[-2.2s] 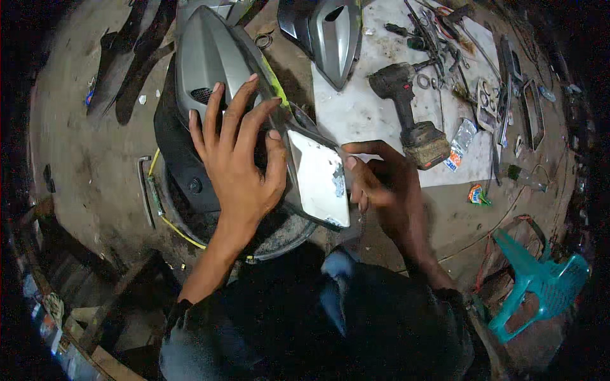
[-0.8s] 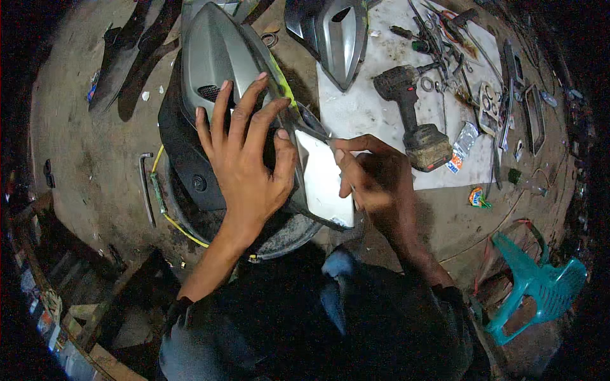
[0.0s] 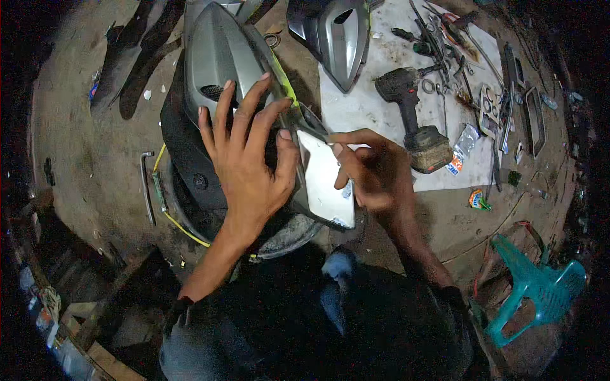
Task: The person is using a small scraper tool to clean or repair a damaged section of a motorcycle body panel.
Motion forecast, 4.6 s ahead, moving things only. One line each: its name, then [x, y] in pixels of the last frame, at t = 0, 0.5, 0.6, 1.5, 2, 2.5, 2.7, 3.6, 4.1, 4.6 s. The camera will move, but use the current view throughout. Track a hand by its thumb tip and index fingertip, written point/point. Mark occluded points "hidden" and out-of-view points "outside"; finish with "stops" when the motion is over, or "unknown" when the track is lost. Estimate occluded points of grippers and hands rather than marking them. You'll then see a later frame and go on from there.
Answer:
small metal scraper blade: [331, 143] [328, 140] [324, 140] [379, 133] [353, 155] [341, 154] stops
right hand: [337, 149]/[333, 147] [330, 146]/[329, 147] [327, 145]/[325, 144] [386, 138]/[376, 132] [359, 166]/[357, 154] [349, 166]/[346, 155] [350, 161]/[348, 149] stops

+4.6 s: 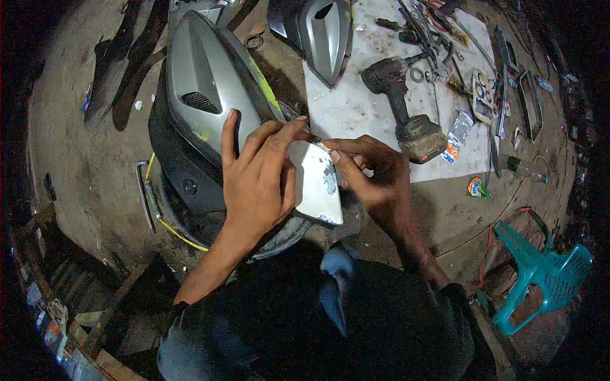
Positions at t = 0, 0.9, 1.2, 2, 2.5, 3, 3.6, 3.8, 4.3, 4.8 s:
small metal scraper blade: [324, 147] [326, 146] [325, 145] [328, 151] [331, 163] [330, 154] [334, 158] [328, 155] [332, 161] [309, 155]
left hand: [280, 162]/[299, 121] [283, 157]/[297, 118] [282, 158]/[296, 119] [279, 162]/[295, 122] [279, 163]/[296, 122] [278, 161]/[294, 122] [278, 162]/[297, 123] [276, 163]/[295, 125] [272, 153]/[275, 109] [272, 153]/[273, 108]
right hand: [337, 158]/[330, 148] [340, 155]/[334, 146] [341, 154]/[334, 144] [341, 160]/[336, 148] [342, 174]/[336, 161] [341, 164]/[338, 153] [337, 166]/[340, 155] [333, 165]/[334, 158] [338, 167]/[336, 161] [319, 166]/[318, 155]

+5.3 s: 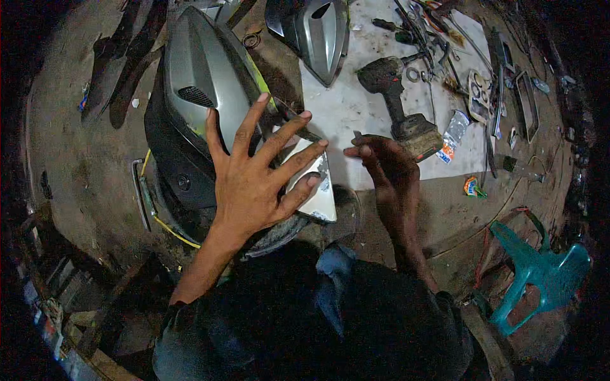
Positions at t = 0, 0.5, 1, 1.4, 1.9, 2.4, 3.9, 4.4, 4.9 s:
small metal scraper blade: [358, 138] [353, 142] [334, 157] [332, 147] [328, 146] [331, 154] [328, 149] [328, 152] [327, 164]
left hand: [309, 170]/[318, 146] [303, 174]/[309, 154] [289, 162]/[279, 161] [290, 157]/[283, 146] [287, 153]/[283, 143] [287, 151]/[284, 142] [285, 151]/[283, 140] [284, 151]/[282, 140] [281, 146]/[281, 129]
right hand: [364, 147]/[360, 131] [362, 164]/[356, 151] [342, 173]/[332, 139] [338, 158]/[327, 142] [341, 154]/[328, 146] [344, 160]/[329, 151] [340, 160]/[326, 149] [337, 159]/[323, 148] [341, 169]/[328, 159]

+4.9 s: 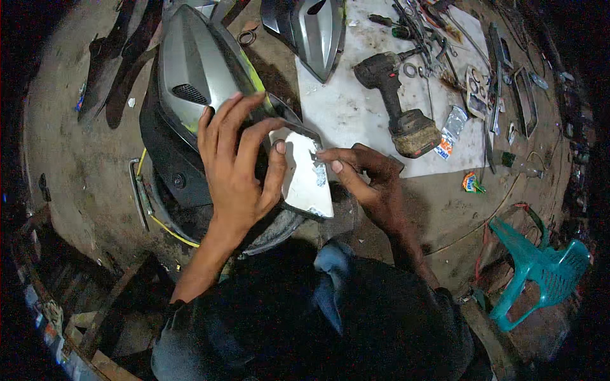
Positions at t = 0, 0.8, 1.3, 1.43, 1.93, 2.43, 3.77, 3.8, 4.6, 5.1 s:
small metal scraper blade: [324, 160] [332, 175] [334, 185] [329, 167] [329, 174] [336, 192] [334, 194] [336, 195] [332, 172] [333, 175]
right hand: [338, 165]/[325, 155] [344, 182]/[330, 171] [343, 191]/[330, 182] [333, 176]/[322, 164] [339, 181]/[326, 168] [346, 198]/[333, 188] [345, 200]/[332, 192] [346, 202]/[334, 193] [341, 179]/[328, 171] [342, 181]/[330, 172]

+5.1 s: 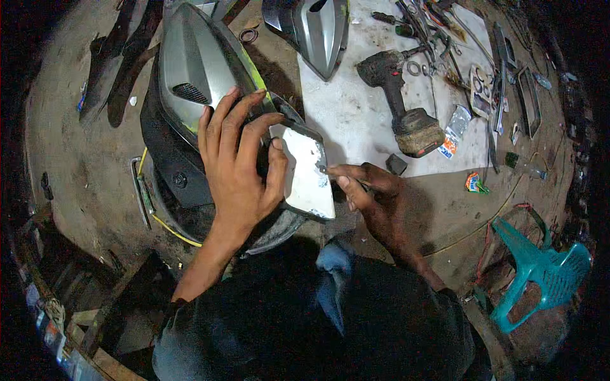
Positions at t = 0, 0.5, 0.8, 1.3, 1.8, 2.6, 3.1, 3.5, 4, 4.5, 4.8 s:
small metal scraper blade: [335, 175] [341, 187] [340, 192] [342, 201] [345, 225] [337, 194] stops
right hand: [343, 181]/[332, 172] [348, 192]/[340, 182] [350, 197]/[343, 189] [351, 206]/[344, 194] [355, 230]/[346, 219] [342, 208]/[339, 198] [338, 198]/[340, 175] [338, 199]/[342, 197] [336, 200]/[341, 190] [339, 201]/[343, 196] [338, 206]/[341, 201]

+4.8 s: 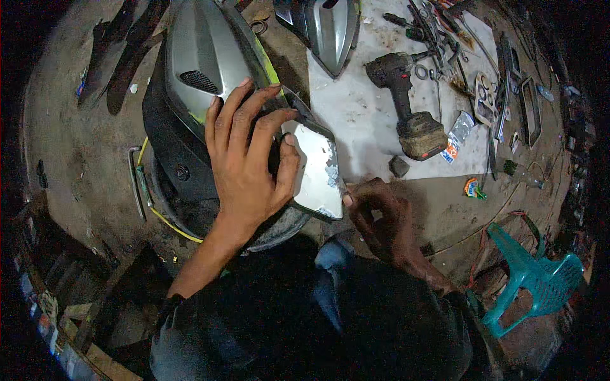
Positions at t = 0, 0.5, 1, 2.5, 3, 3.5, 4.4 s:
silver and black motorcycle body panel with white tip: [233, 98] [234, 97] hidden [234, 94] [231, 96] [218, 98] [237, 97]
small metal scraper blade: [343, 189] [345, 191] [340, 188] hidden hidden hidden [363, 177]
right hand: [344, 205]/[347, 200] [346, 206]/[349, 197] [345, 200]/[348, 193] [368, 233]/[363, 223] [358, 192]/[361, 178] [342, 204]/[346, 192] [364, 184]/[357, 171]

